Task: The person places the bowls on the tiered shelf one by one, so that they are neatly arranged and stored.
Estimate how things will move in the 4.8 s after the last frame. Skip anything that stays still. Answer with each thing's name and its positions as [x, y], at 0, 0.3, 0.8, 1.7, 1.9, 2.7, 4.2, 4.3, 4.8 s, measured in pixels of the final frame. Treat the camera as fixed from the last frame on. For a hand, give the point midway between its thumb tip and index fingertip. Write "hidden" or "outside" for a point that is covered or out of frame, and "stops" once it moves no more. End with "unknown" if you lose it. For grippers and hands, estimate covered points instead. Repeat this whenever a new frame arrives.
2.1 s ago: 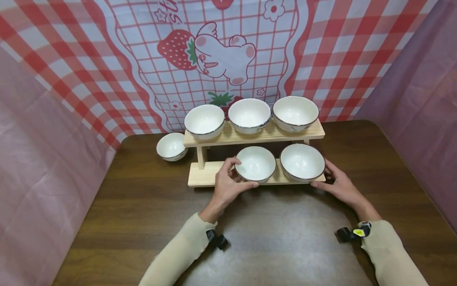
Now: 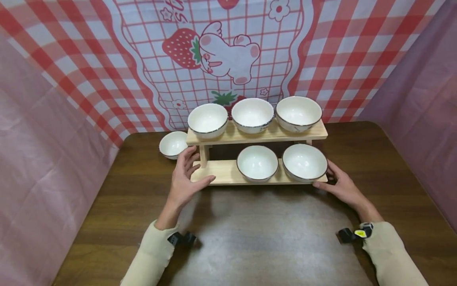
left hand: [209, 162] [192, 160] [171, 152] [166, 147] [168, 147] [173, 150] [178, 149] stops

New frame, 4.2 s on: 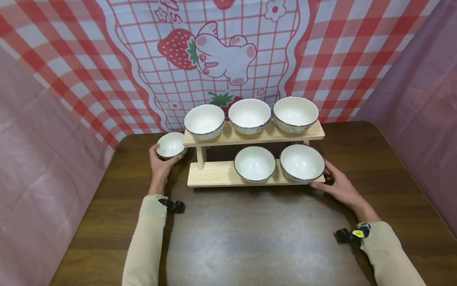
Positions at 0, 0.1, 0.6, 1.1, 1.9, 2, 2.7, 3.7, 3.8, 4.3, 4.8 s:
white ceramic bowl with dark rim: [171, 146] [172, 146] [171, 146] [169, 148] [163, 149] [162, 149] [158, 153] [173, 162] [177, 162] [190, 165] [200, 167]
left hand: [175, 150] [175, 150] [175, 151] [172, 152] [166, 155] [165, 155] [160, 160] [173, 170] [176, 170] [188, 173] [199, 174]

